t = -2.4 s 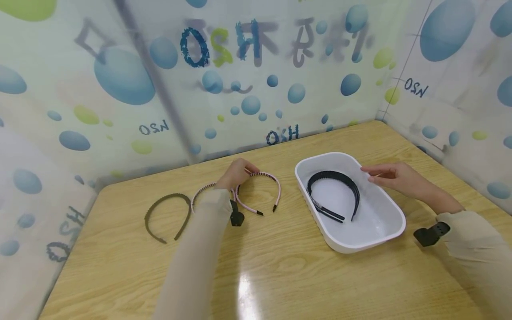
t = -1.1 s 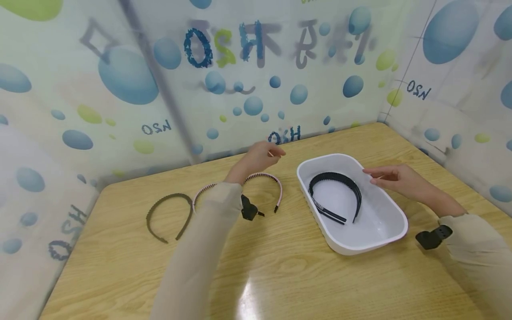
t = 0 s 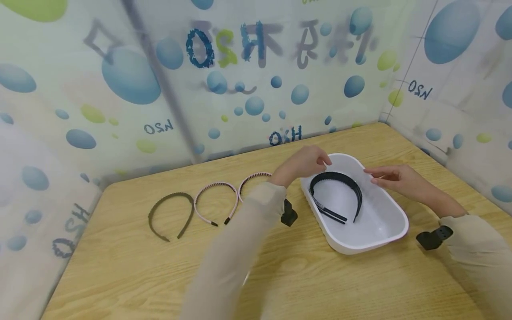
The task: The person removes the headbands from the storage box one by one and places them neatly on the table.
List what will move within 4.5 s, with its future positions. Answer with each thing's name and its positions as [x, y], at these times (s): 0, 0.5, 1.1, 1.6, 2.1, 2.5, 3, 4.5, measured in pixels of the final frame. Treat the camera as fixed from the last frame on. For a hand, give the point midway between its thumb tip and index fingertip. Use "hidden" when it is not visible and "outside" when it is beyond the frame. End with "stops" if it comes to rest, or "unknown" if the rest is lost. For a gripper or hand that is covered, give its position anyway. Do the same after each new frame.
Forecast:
left hand: [323, 165] [331, 169] [334, 166] [335, 170] [332, 173] [328, 170] [329, 169] [328, 160]

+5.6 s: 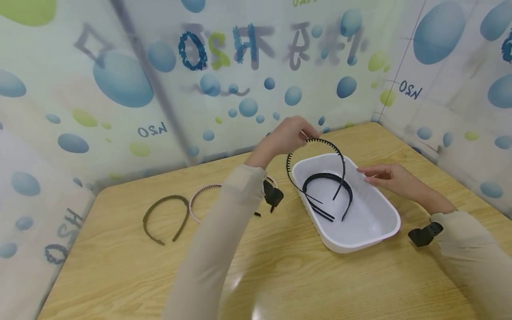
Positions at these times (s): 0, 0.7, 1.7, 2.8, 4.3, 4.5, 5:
black toothed headband: [316, 168] [279, 172] [230, 191] [196, 218] [163, 265] [160, 270] [160, 273]
left hand: [308, 139] [271, 143] [222, 165] [191, 192] [164, 233] [162, 238] [161, 242]

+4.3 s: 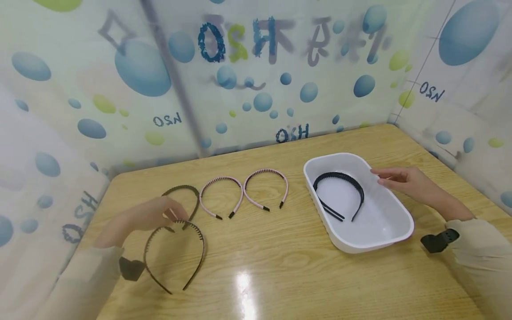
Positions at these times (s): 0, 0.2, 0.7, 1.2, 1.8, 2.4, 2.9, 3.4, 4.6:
black toothed headband: [175, 253] [172, 257] [172, 261] [172, 264] stops
left hand: [177, 223] [174, 227] [173, 231] [174, 234] [176, 235] [176, 234] [183, 222] [208, 200] [286, 168]

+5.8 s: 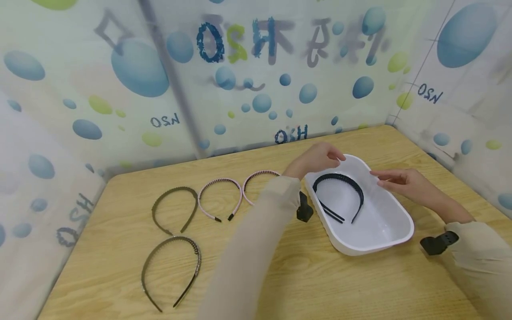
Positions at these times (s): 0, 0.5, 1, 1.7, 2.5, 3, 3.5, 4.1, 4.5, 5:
black toothed headband: [338, 196] [338, 196] [338, 196] [338, 196] [341, 198] [341, 197] [342, 196] [344, 193] [342, 188] [343, 174]
left hand: [337, 162] [340, 163] [340, 170] [336, 175] [330, 176] [330, 176] [332, 173] [336, 167] [336, 163] [334, 148]

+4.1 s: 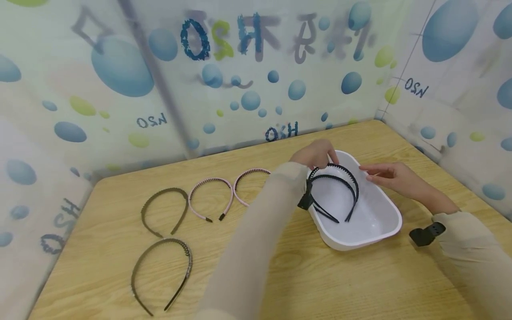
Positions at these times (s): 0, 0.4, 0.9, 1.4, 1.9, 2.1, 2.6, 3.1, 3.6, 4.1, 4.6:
black toothed headband: [333, 189] [331, 184] [331, 171] [325, 156] [307, 149] [297, 149] [266, 159] [237, 176] [218, 194] [213, 214] [212, 230]
left hand: [325, 164] [325, 159] [322, 145] [314, 129] [299, 122] [288, 122] [257, 132] [226, 150] [210, 168] [205, 187] [204, 202]

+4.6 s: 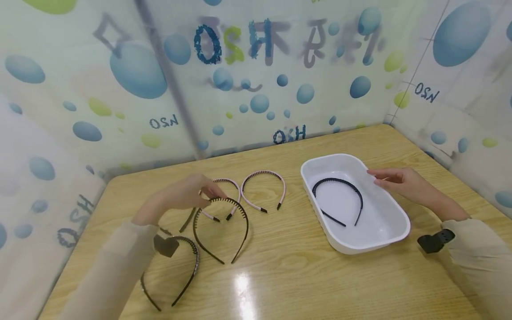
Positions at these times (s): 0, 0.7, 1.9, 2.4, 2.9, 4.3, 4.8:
black toothed headband: [221, 228] [223, 244] [225, 251] stops
left hand: [213, 201] [214, 216] [217, 223] [217, 223] [217, 224] [231, 199] [265, 183]

